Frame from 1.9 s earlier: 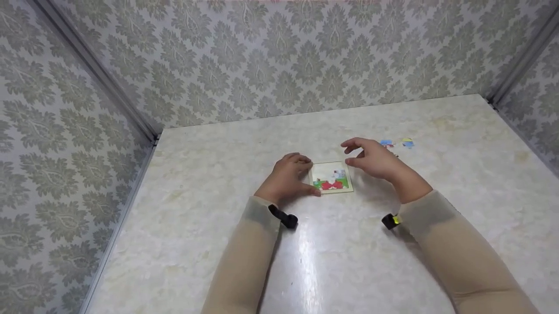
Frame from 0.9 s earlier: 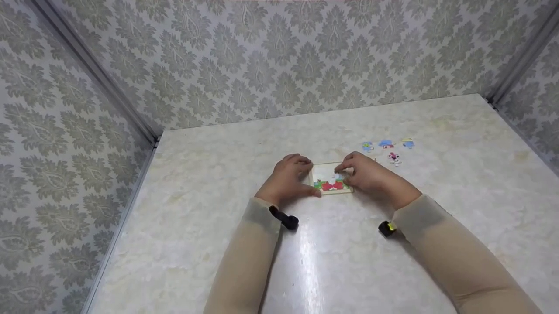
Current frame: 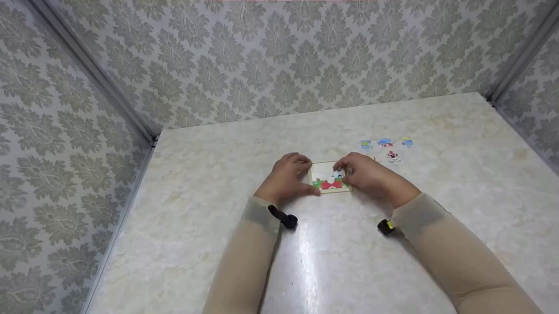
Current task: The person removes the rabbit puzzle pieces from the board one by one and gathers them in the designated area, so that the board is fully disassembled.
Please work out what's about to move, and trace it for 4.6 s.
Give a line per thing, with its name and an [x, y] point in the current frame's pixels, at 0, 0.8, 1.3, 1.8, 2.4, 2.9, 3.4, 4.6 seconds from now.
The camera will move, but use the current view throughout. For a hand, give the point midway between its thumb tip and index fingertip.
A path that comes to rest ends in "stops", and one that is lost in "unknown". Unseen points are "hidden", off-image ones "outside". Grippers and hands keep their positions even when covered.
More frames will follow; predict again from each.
white and pale blue puzzle piece: [338, 174] [342, 172] [363, 162] [390, 158] [413, 156] [413, 157] [414, 157] hidden
right hand: [332, 174] [335, 169] [356, 161] [383, 156] [407, 154] [408, 155] [408, 155] [369, 154]

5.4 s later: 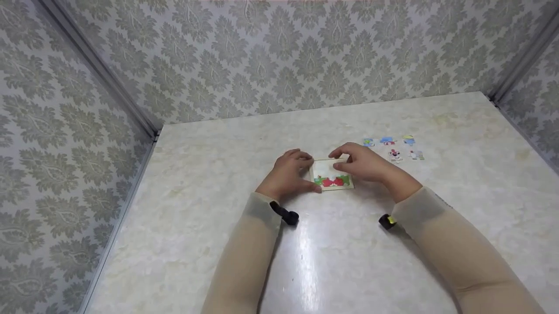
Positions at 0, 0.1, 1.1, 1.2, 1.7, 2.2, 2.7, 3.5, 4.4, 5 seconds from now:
mostly green corner puzzle piece: [319, 181] [319, 181] [319, 181] [319, 181] [319, 181] [319, 180] [320, 181] [320, 180] [344, 176] [365, 168]
right hand: [327, 160] [323, 161] [315, 175] [314, 175] [314, 178] [315, 178] [314, 178] [316, 176] [344, 178] [364, 171]

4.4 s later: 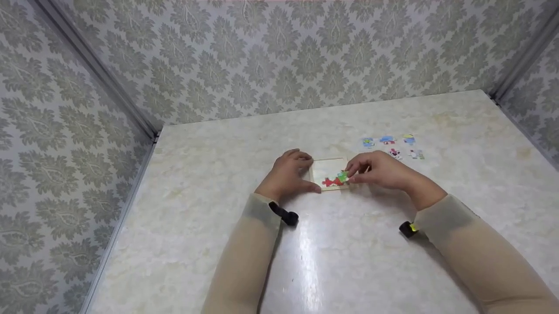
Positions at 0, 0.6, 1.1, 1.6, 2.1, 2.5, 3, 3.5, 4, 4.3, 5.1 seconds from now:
mostly green corner puzzle piece: [343, 176] [365, 168] [374, 173] stops
right hand: [344, 178] [364, 171] [372, 175] [374, 177] [375, 177] [368, 172] [348, 169] [328, 167] [323, 173] [323, 177] [323, 180]

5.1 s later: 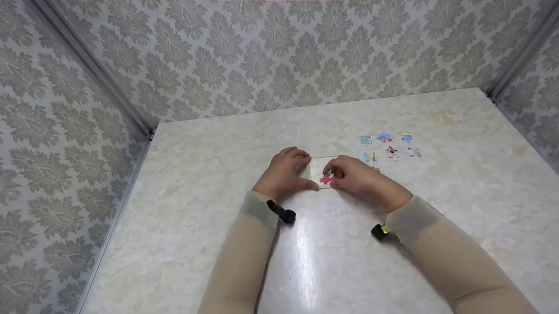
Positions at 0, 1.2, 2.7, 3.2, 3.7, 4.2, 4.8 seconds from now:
red puzzle piece: [328, 180] [327, 180] [387, 167] [396, 170] [396, 172] [396, 172] hidden
right hand: [321, 178] [321, 178] [380, 165] [389, 169] [390, 171] [388, 171] [366, 164]

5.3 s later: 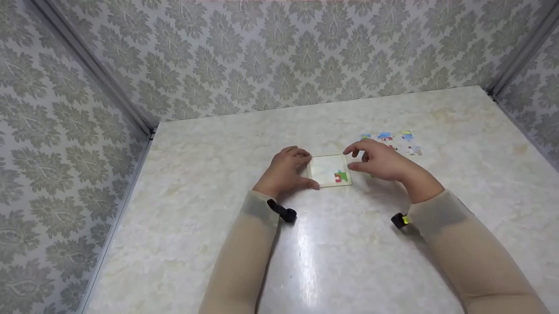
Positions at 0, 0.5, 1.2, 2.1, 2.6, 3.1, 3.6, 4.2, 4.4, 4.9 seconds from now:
green and red corner puzzle piece: [341, 176] [341, 176] [341, 177] [340, 176] [341, 177] [340, 178] [341, 175] [376, 169] [389, 167] [410, 166]
right hand: [341, 160] [333, 169] [332, 175] [334, 175] [333, 177] [332, 177] [332, 172] [367, 166] [379, 164] [403, 163]

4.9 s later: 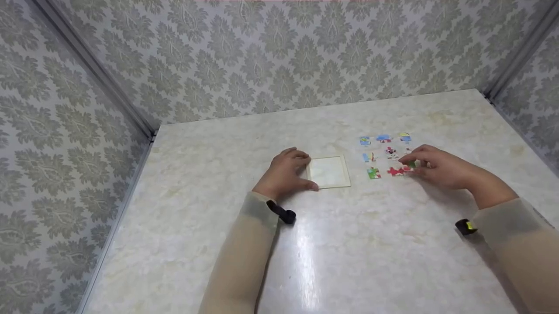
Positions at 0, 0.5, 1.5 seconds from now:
green and red corner puzzle piece: [408, 167] [419, 169] [423, 169]
right hand: [401, 165] [409, 167] [412, 169]

